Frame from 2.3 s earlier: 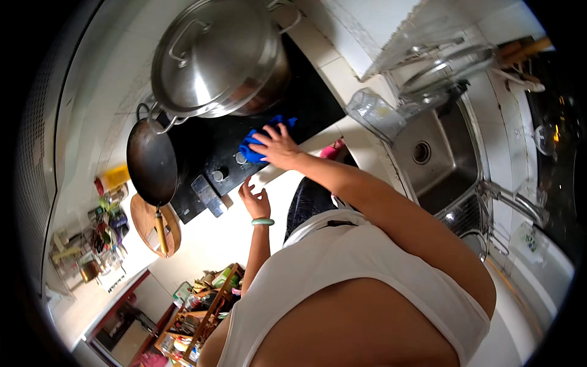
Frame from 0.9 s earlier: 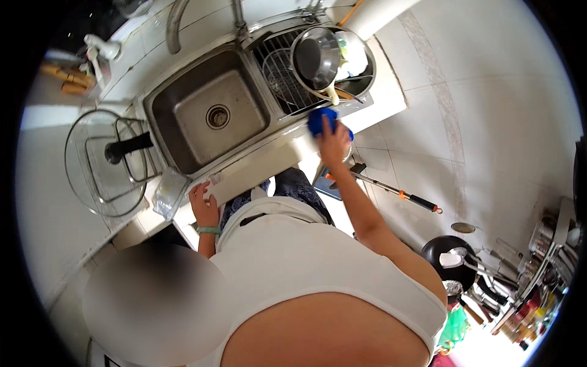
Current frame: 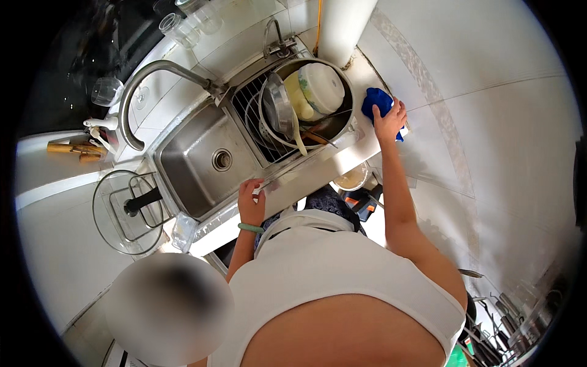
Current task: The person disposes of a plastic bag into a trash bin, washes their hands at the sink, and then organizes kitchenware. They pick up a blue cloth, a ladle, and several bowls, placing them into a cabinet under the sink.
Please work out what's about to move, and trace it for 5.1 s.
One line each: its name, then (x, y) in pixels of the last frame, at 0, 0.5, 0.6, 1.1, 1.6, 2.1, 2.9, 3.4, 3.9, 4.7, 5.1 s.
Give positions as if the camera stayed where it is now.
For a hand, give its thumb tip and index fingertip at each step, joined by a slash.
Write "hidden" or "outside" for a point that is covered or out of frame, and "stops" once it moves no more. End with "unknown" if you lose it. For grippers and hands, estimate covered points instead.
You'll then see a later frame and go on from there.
bunch of metal spoons: (317, 138) (312, 135) (311, 134) (311, 134) (310, 127) (327, 133) (357, 111) (382, 161) (418, 301) (421, 342) hidden
square yellow dish with handle: (294, 124) (294, 124) (294, 124) (294, 124) (288, 111) (284, 109) hidden hidden hidden hidden hidden
left hand: (261, 192)/(262, 181) (261, 189)/(263, 180) (259, 190)/(261, 182) (267, 190)/(269, 183) (309, 162)/(313, 155) (306, 159)/(307, 153) (326, 130)/(321, 131) (304, 134)/(313, 134) outside/(518, 354) unknown
right hand: (371, 108)/(391, 98) (315, 139)/(331, 118) (316, 140)/(332, 118) (318, 139)/(332, 126) (314, 142)/(316, 140) (341, 140)/(342, 140) (369, 135)/(359, 139) (373, 193)/(368, 188) (397, 308)/(390, 301) (399, 344)/(400, 336) unknown

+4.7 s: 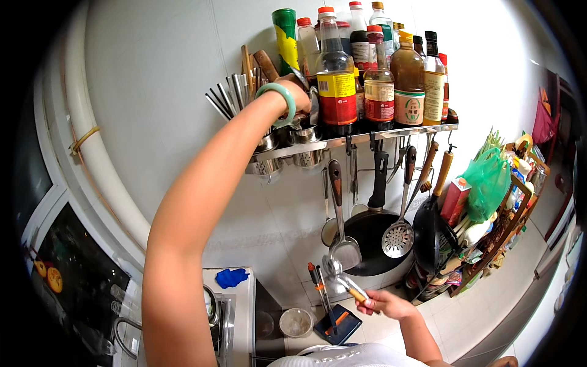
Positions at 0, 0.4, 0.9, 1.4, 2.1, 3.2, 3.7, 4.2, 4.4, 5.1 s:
bunch of metal spoons: (344, 280) (340, 55) (275, 10) (286, 38) (294, 74) hidden hidden hidden hidden hidden
small ladle with wooden handle: (301, 83) (303, 96) hidden hidden hidden hidden hidden hidden hidden hidden
left hand: (307, 109)/(294, 107) (306, 105)/(290, 100) (283, 28)/(255, 12) (296, 26)/(299, 17) (294, 44)/(296, 36) (306, 42)/(291, 21) (155, 330)/(155, 322) outside outside (197, 320)/(199, 329)
right hand: (364, 302)/(355, 303) (354, 104)/(347, 114) (279, 54)/(284, 62) (281, 86)/(287, 86) (298, 77)/(298, 53) (309, 104)/(306, 85) (254, 303)/(246, 298) (205, 307)/(202, 298) (207, 312)/(210, 307) (199, 312)/(200, 309)

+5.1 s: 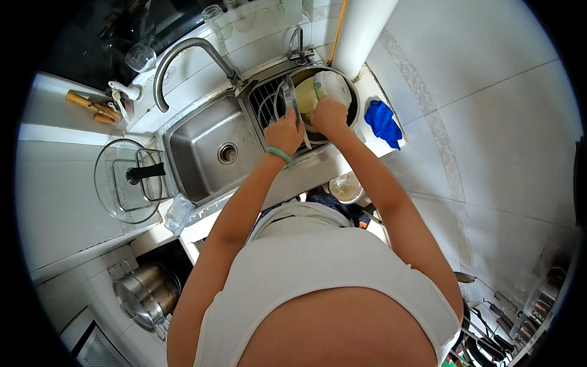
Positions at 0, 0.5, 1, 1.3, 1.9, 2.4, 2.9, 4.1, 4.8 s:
shallow steel plate: (290, 99) (288, 105) (288, 100) (287, 95) (284, 95) (269, 99) (235, 123) (230, 145) (243, 144)
square yellow dish with handle: (301, 115) (301, 115) (301, 115) (301, 115) (294, 105) (293, 107) (258, 108) (217, 134) (230, 136)
left hand: (304, 124)/(293, 129) (315, 137)/(307, 155) (300, 121)/(282, 122) (302, 113)/(277, 92) (295, 107)/(277, 85) (277, 102)/(257, 87) (227, 131)/(243, 122) (198, 165)/(212, 146) (208, 165)/(224, 147)
right hand: (317, 112)/(322, 110) (310, 109)/(318, 111) (327, 107)/(339, 108) (329, 119)/(341, 115) (301, 143)/(307, 132) (305, 132)/(312, 128) (278, 141)/(280, 135) (316, 108)/(322, 109) (309, 109)/(323, 113)

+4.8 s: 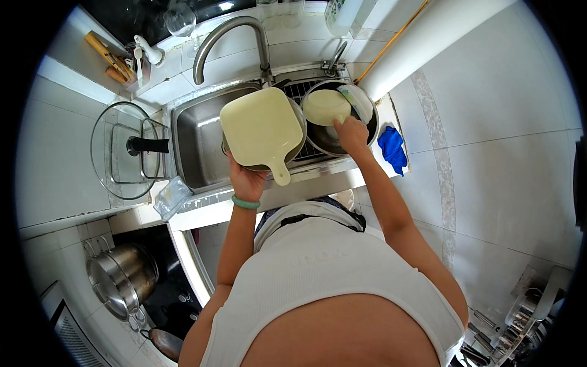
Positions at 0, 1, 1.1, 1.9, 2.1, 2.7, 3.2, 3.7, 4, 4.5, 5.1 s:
shallow steel plate: (268, 139) (268, 144) (268, 144) (269, 144) (265, 146) (269, 150) (267, 152) (273, 147) (271, 146) (267, 146) (262, 152)
square yellow dish with handle: (261, 128) (263, 133) (263, 133) (264, 133) (260, 136) (258, 135) (251, 139) (263, 135) (262, 134) (260, 132) (256, 138)
round yellow bowl with handle: (327, 107) (324, 115) (324, 115) (323, 120) (326, 120) (302, 109) (268, 123) (261, 127) (262, 125) (259, 127) (255, 133)
right hand: (335, 121)/(346, 128) (339, 134)/(346, 140) (339, 134)/(346, 140) (339, 140)/(344, 145) (347, 140)/(346, 150) (332, 139)/(329, 157) (297, 147)/(295, 164) (290, 150)/(291, 187) (292, 150)/(299, 187) (292, 152)/(304, 189) (287, 163)/(306, 183)

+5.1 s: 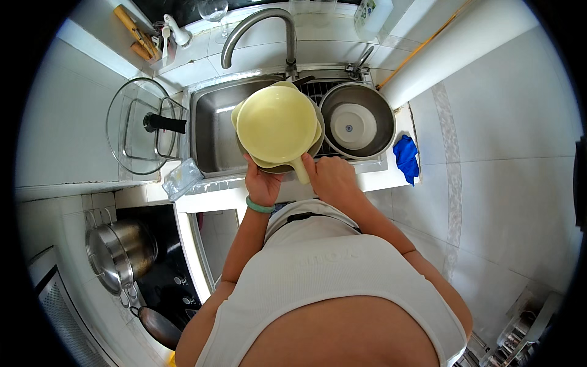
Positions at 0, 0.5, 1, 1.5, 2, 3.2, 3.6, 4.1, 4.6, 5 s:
shallow steel plate: (281, 143) (255, 166) (220, 220) (227, 318) outside outside outside (283, 363) (266, 340) (241, 345)
square yellow dish with handle: (276, 128) (246, 153) (206, 212) (212, 312) outside outside outside (274, 363) (259, 342) (236, 347)
round yellow bowl with handle: (276, 124) (246, 148) (207, 205) (209, 307) outside outside outside (272, 362) (253, 343) (233, 349)
grey cabinet door: hidden hidden (254, 320) (254, 320) (254, 320) (264, 329) (289, 313) (277, 313) stops
left hand: (246, 155)/(266, 141) (219, 181)/(238, 164) (202, 246)/(208, 222) (232, 336)/(220, 316) outside (270, 358)/(267, 355) (297, 342)/(296, 339) outside outside outside
right hand: (305, 157)/(320, 179) (288, 159)/(285, 148) (244, 204)/(232, 192) (224, 290)/(213, 288) (237, 361)/(228, 359) outside outside (270, 362)/(269, 360) (261, 341)/(259, 338) (241, 341)/(242, 342)

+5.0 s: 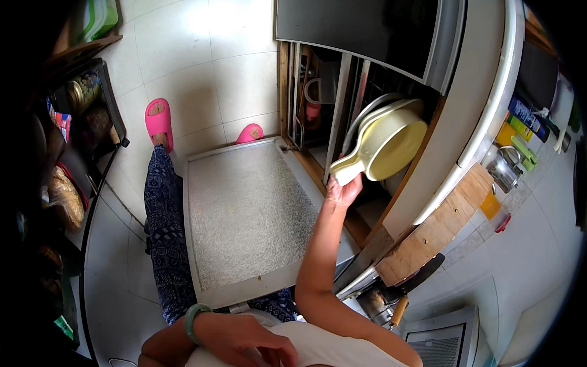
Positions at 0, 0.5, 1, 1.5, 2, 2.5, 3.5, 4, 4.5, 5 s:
shallow steel plate: (369, 119) (404, 96) hidden hidden hidden hidden hidden hidden hidden hidden
round yellow bowl with handle: (394, 145) (406, 119) hidden hidden hidden hidden hidden hidden hidden hidden
white patterned ceramic bowl: (249, 350) (249, 350) (249, 350) (249, 350) (249, 350) (249, 350) (244, 346) (240, 342) (244, 351) (279, 358)
grey cabinet door: (255, 220) (255, 220) (255, 220) (255, 220) (263, 191) (277, 113) hidden hidden hidden hidden
left hand: outside/(293, 366) outside/(307, 364) outside/(314, 365) outside (228, 254)/(234, 215) (255, 106)/(279, 88) (299, 283)/(302, 275) (292, 310)/(292, 306) (286, 331)/(284, 329) (291, 356)/(281, 353)
right hand: (358, 169)/(359, 155) (407, 133)/(404, 123) (412, 109)/(407, 104) (377, 113)/(370, 111) (312, 237)/(303, 233) (319, 291)/(316, 287) (240, 346)/(227, 343) (237, 342)/(224, 338) (239, 352)/(227, 348) (276, 355)/(280, 360)

